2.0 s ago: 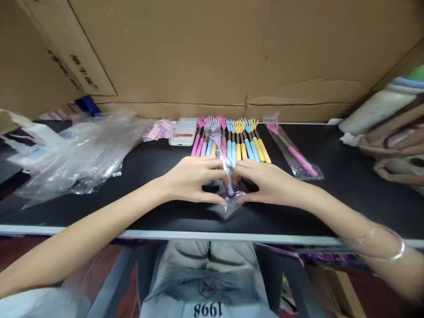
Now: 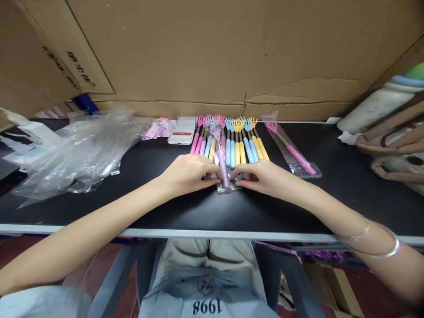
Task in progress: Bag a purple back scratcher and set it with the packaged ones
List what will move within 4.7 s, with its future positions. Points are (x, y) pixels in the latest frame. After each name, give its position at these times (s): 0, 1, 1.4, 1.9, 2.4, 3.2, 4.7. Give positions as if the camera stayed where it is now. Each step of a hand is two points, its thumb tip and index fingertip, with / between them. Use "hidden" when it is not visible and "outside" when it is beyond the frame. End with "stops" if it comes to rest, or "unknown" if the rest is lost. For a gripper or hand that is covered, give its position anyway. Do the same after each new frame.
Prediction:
purple back scratcher in a clear plastic bag: (221, 159) (222, 158) (221, 158) (222, 159) (221, 158) (221, 154) (227, 142)
left hand: (217, 180)/(218, 179) (214, 189)/(224, 182) (211, 187)/(223, 183) (212, 188)/(221, 186) (214, 185)/(220, 185) (219, 178)/(220, 175) (219, 166)/(223, 168)
right hand: (239, 183)/(233, 182) (249, 185)/(236, 184) (250, 186)/(236, 184) (245, 184)/(236, 183) (229, 190)/(226, 181) (235, 182)/(231, 183) (246, 157)/(250, 168)

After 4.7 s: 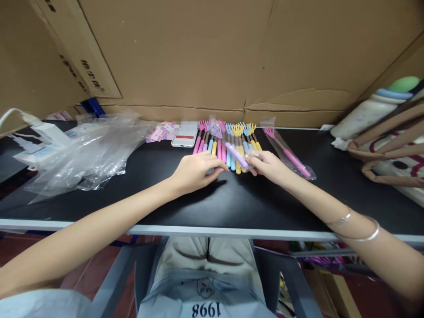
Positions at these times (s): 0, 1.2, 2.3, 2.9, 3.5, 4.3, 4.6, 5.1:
purple back scratcher in a clear plastic bag: (228, 146) (226, 128) (228, 123) (231, 128) (233, 126) (227, 141) (233, 122) (231, 126)
left hand: (221, 168)/(224, 170) (231, 177)/(224, 175) (230, 173)/(222, 174) (228, 168)/(223, 170) (227, 170)/(222, 172) (228, 172)/(222, 172) (229, 174)/(222, 174) (226, 170)/(221, 171)
right hand: (246, 159)/(250, 170) (232, 172)/(235, 169) (230, 178)/(233, 172) (229, 178)/(231, 172) (229, 178)/(232, 173) (231, 175)/(238, 173) (229, 177)/(236, 174) (230, 174)/(238, 172)

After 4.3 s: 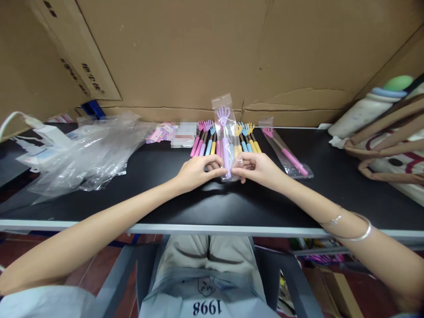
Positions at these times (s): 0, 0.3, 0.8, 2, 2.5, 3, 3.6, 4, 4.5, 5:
purple back scratcher in a clear plastic bag: (225, 141) (232, 123) (229, 128) (224, 145) (227, 154) (228, 153) (228, 152) (234, 144) (268, 114) (299, 144)
left hand: (227, 172)/(221, 172) (227, 173)/(221, 173) (225, 170)/(220, 170) (221, 171)/(213, 158) (219, 176)/(222, 173) (224, 178)/(224, 174) (225, 177)/(227, 177) (230, 176)/(227, 173) (223, 178)/(225, 179) (218, 181)/(219, 185)
right hand: (229, 174)/(237, 172) (227, 176)/(235, 173) (229, 173)/(236, 171) (229, 173)/(243, 159) (228, 179)/(231, 173) (228, 179)/(230, 173) (228, 177)/(231, 173) (234, 173)/(236, 173) (285, 148)/(295, 147) (318, 159)/(323, 160)

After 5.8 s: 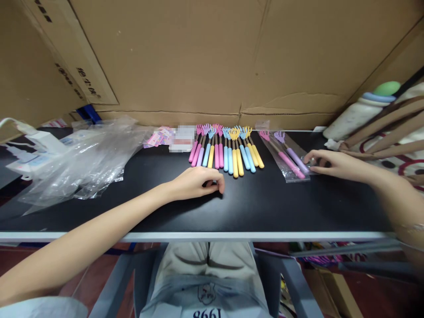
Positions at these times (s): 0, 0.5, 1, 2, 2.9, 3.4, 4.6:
left hand: (215, 187)/(220, 193) (216, 182)/(221, 191) (213, 178)/(219, 187) (213, 179)/(221, 187) (213, 179)/(221, 186) (210, 182)/(221, 187) (215, 181)/(221, 187)
right hand: (310, 166)/(305, 165) (270, 162)/(266, 164) (232, 184)/(229, 189) (234, 185)/(230, 190) (234, 185)/(229, 189) stops

